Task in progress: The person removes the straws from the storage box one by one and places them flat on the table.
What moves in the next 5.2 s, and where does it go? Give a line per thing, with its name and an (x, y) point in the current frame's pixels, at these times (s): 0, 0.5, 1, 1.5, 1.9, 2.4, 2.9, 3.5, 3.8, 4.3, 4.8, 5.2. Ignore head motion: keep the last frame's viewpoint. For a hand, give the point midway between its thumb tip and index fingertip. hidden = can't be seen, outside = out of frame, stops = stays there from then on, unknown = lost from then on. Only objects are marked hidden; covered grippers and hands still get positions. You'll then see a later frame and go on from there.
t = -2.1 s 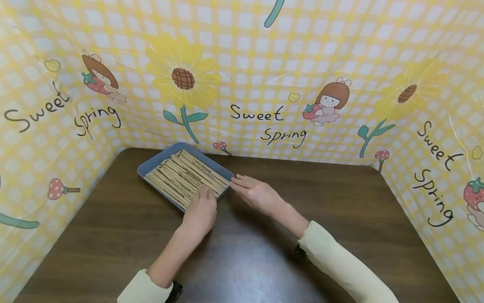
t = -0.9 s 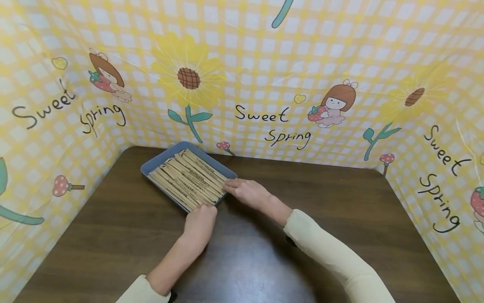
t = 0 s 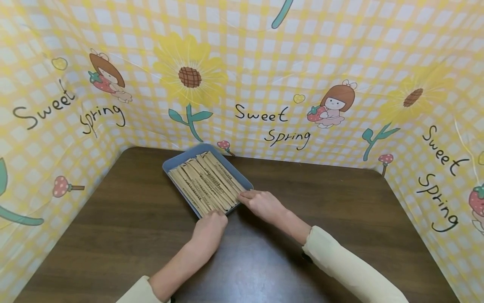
blue plastic storage tray: (208, 182) (220, 185) (236, 187) (247, 189) (254, 192) (261, 195) (264, 198) stops
left hand: (211, 218) (218, 222) (225, 223) (231, 224) (234, 226) (237, 229) (238, 233) stops
right hand: (234, 198) (243, 205) (255, 212) (263, 218) (269, 224) (273, 232) (275, 238) (276, 239) (275, 238) (266, 226) (267, 206) (267, 200)

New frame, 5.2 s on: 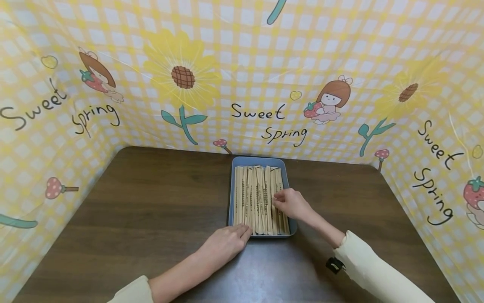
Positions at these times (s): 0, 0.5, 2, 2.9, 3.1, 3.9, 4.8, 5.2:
paper-wrapped straw: hidden hidden (268, 199) (269, 198) (273, 196) (295, 194) (315, 210) (322, 214)
right hand: (265, 198) (269, 198) (261, 193) (259, 190) (263, 188) (285, 187) (304, 202) (311, 207)

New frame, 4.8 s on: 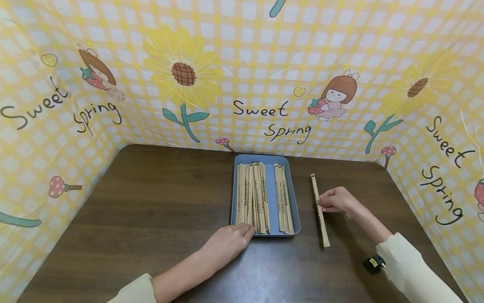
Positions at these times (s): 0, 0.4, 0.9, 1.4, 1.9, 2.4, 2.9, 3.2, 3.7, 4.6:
paper-wrapped straw: (319, 209) (325, 214) (328, 216) (328, 215) (330, 216) (331, 217) (327, 212) stops
right hand: (308, 201) (314, 205) (318, 208) (319, 209) (320, 208) (318, 203) (297, 195) (289, 191) (274, 191) (261, 192)

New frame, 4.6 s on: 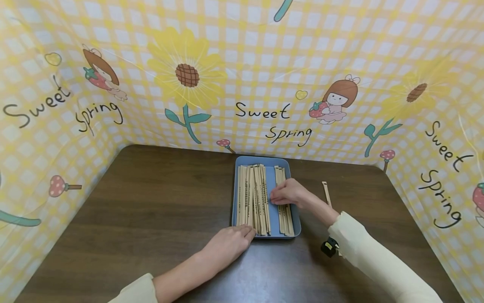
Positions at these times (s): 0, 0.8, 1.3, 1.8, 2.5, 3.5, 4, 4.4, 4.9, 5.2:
paper-wrapped straw: (267, 199) (266, 199) (267, 198) (279, 196) (302, 196) (331, 211) (335, 214) stops
right hand: (262, 194) (257, 193) (258, 193) (269, 189) (292, 189) (321, 203) (325, 208) stops

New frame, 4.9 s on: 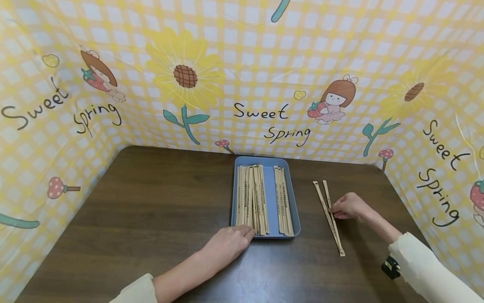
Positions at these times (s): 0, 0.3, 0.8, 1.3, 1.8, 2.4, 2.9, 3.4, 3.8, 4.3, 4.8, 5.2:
right hand: (321, 210) (321, 209) (310, 199) (293, 195) (281, 193) (273, 195) (269, 195) (263, 195) (263, 198) (266, 197) stops

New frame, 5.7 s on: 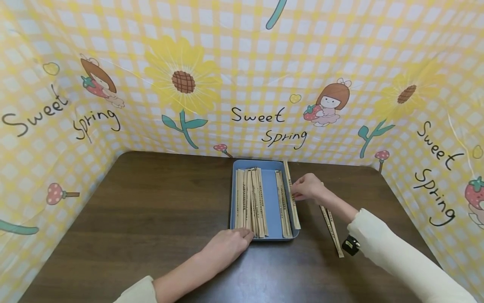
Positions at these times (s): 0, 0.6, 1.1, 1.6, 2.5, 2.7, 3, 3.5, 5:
paper-wrapped straw: (291, 194) (311, 203) (322, 207) (327, 213) (327, 215) stops
right hand: (283, 190) (303, 200) (313, 204) (319, 208) (318, 212) (318, 212) (317, 210) (299, 201) (275, 198)

